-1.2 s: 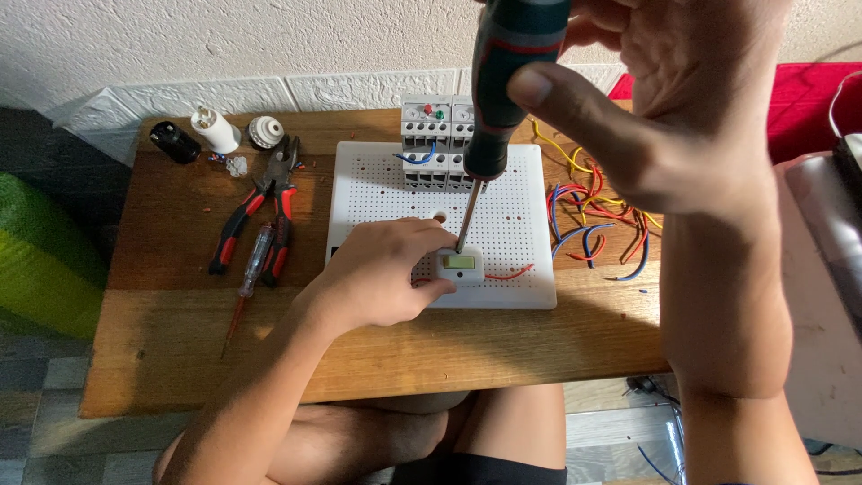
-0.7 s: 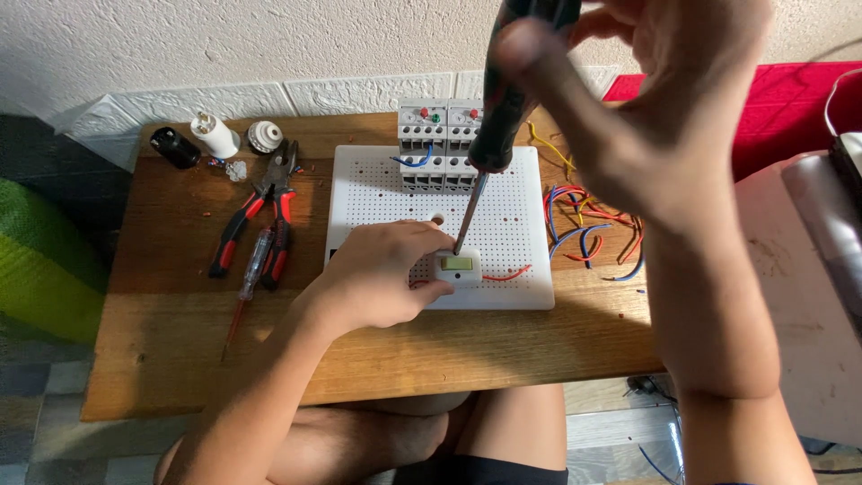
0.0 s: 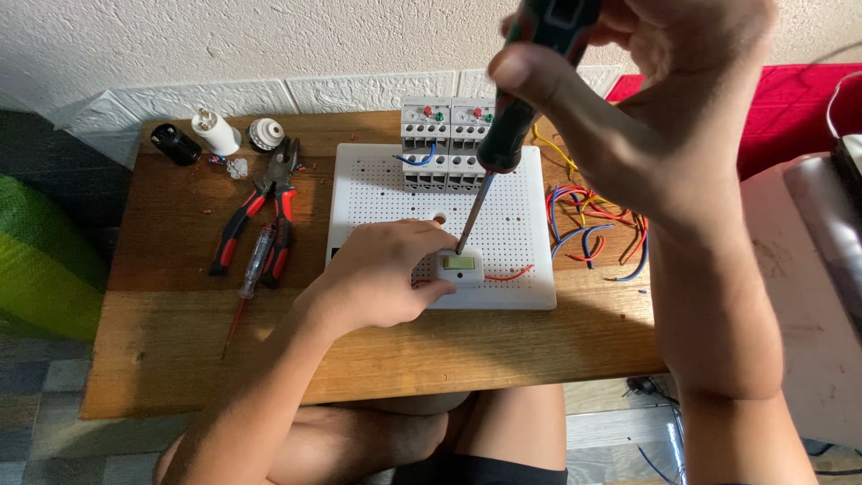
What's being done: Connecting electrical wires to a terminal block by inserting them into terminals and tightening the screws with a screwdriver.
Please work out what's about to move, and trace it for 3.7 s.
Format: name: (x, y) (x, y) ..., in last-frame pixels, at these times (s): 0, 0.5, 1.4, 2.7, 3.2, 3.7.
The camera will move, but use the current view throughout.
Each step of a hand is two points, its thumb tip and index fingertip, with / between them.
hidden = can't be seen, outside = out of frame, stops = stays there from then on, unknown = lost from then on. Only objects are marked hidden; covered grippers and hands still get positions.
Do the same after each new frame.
green and red handled screwdriver: (513, 115) (510, 114) (511, 116) (522, 115) (506, 117) (490, 96)
left hand: (448, 288)/(443, 265) (446, 287)/(451, 254) (450, 289)/(452, 250) (450, 287)/(452, 256) (449, 287)/(449, 261) (418, 226)/(431, 185)
right hand: (495, 49)/(533, 49) (472, 42)/(552, 43) (456, 97)/(554, 25) (573, 62)/outside (481, 64)/(516, 71) (528, 45)/outside

